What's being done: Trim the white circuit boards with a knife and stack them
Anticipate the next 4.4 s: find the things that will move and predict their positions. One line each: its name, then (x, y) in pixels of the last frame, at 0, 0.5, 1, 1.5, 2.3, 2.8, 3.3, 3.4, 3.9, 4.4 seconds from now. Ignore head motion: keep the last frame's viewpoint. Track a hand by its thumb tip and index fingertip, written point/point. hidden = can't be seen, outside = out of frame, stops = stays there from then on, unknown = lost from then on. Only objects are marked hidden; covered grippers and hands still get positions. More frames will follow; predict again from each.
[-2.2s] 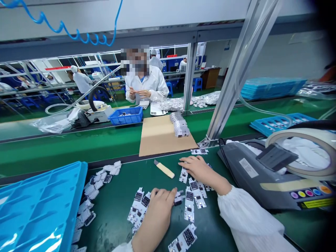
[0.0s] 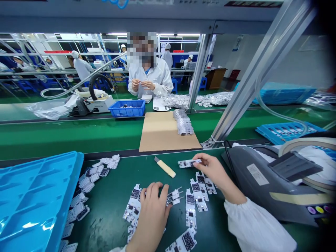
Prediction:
stack of white circuit boards: (174, 197) (175, 196) (171, 194) (173, 199) (176, 201) (175, 194) (169, 187) (180, 178) (180, 194) (178, 192)
left hand: (162, 200)/(168, 188) (163, 199)/(169, 189) (161, 199)/(165, 190) (163, 203)/(168, 194) (168, 204)/(170, 181) (167, 202)/(170, 187) (179, 200)/(169, 177) (176, 201)/(163, 176) (174, 208)/(172, 182) (172, 200)/(176, 180)
right hand: (192, 162)/(192, 161) (181, 179)/(176, 182) (192, 203)/(187, 197) (200, 188)/(198, 182) (175, 183)/(169, 183) (183, 175)/(178, 172) (167, 193)/(165, 176) (175, 188)/(174, 168) (185, 206)/(174, 181) (186, 199)/(181, 199)

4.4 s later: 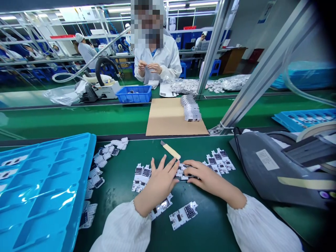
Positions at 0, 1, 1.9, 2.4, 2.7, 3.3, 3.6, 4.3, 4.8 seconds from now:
stack of white circuit boards: (182, 172) (191, 173) (187, 178) (186, 176) (186, 176) (188, 179) (188, 178) (186, 178) (183, 180)
left hand: (176, 178)/(180, 162) (184, 179)/(187, 165) (179, 185)/(184, 169) (179, 185)/(180, 161) (180, 187)/(181, 168) (182, 193)/(184, 169) (182, 192)/(184, 164) (183, 193)/(183, 167) (184, 193)/(180, 157)
right hand: (189, 179)/(185, 178) (194, 173)/(191, 165) (210, 156)/(207, 159) (194, 167)/(186, 170) (212, 162)/(216, 170) (195, 166)/(193, 165) (189, 167)/(184, 168) (193, 161)/(195, 157) (178, 169)/(177, 170)

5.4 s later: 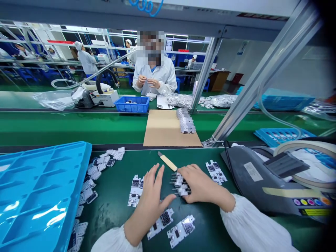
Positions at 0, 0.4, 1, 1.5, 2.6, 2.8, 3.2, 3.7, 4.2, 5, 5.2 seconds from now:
stack of white circuit boards: (181, 185) (186, 137) (187, 135) (187, 134) (191, 136) stops
stack of white circuit boards: hidden (211, 174) (211, 174) (211, 174) (185, 184) (190, 187) (181, 183) (176, 187) (187, 195) (174, 196) (176, 198)
white circuit board: (150, 192) (150, 192) (150, 192) (150, 192) (150, 192) (150, 192) (150, 192) (150, 192) (152, 195) (157, 200) (154, 198)
white circuit board: (161, 223) (161, 223) (161, 223) (161, 223) (171, 215) (169, 190) hidden hidden hidden hidden hidden
white circuit board: hidden hidden hidden hidden hidden hidden (144, 218) (158, 211) (169, 182) hidden hidden
left hand: (171, 191)/(165, 167) (166, 190)/(169, 177) (163, 188)/(168, 179) (163, 189)/(169, 180) (162, 222)/(170, 221) (169, 193)/(168, 192) (180, 189)/(184, 177) (151, 217)/(162, 208) (167, 182)/(167, 182) (156, 205)/(157, 197) (158, 205)/(158, 185)
right hand: (185, 198)/(177, 174) (186, 140)/(186, 133) (188, 140)/(187, 131) (187, 138)/(188, 129) (185, 187)/(183, 178) (185, 182)/(183, 172) (179, 177)/(178, 168) (177, 191)/(167, 185) (184, 198)/(182, 194) (175, 202)/(168, 195) (176, 205)/(169, 196)

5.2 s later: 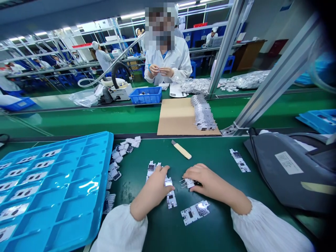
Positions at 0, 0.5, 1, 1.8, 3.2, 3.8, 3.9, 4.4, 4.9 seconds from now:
white circuit board: (195, 212) (195, 212) (195, 212) (195, 212) (195, 212) (195, 212) (195, 212) (194, 212) (225, 193)
white circuit board: (150, 172) (150, 172) (150, 172) (150, 172) (174, 157) hidden hidden hidden hidden
white circuit board: (158, 167) (158, 167) (158, 177) (180, 166) hidden hidden hidden hidden hidden
white circuit board: (168, 181) (187, 169) hidden hidden hidden hidden hidden hidden hidden
left hand: (172, 188)/(172, 171) (177, 168)/(179, 168) (159, 168)/(163, 161) (172, 163)/(175, 160) (169, 155)/(170, 151) (180, 175)/(184, 170) (190, 190)/(185, 167) (191, 193)/(187, 170) (189, 194)/(187, 172)
right hand: (190, 190)/(183, 181) (192, 188)/(188, 181) (189, 188)/(180, 175) (188, 192)/(180, 178) (191, 195)/(181, 178) (187, 194)/(178, 168) (187, 192)/(178, 166) (200, 212)/(197, 197) (221, 201)/(213, 188)

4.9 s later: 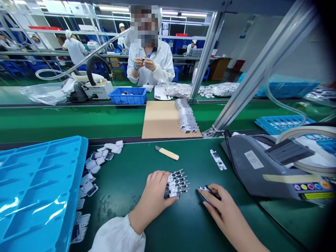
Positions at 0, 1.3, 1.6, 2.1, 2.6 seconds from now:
stack of white circuit boards: (176, 184) (181, 189) (181, 189) (182, 189) (178, 189)
white circuit board: (218, 160) (218, 160) (214, 156) (180, 171) hidden
left hand: (176, 199)/(173, 177) (179, 208)/(180, 177) (180, 208)/(178, 174) (178, 206)/(177, 175) (180, 205)/(174, 171)
right hand: (205, 201)/(198, 189) (198, 159)/(193, 158) (216, 156)/(218, 160) (179, 169)/(176, 173) (176, 209)/(171, 174)

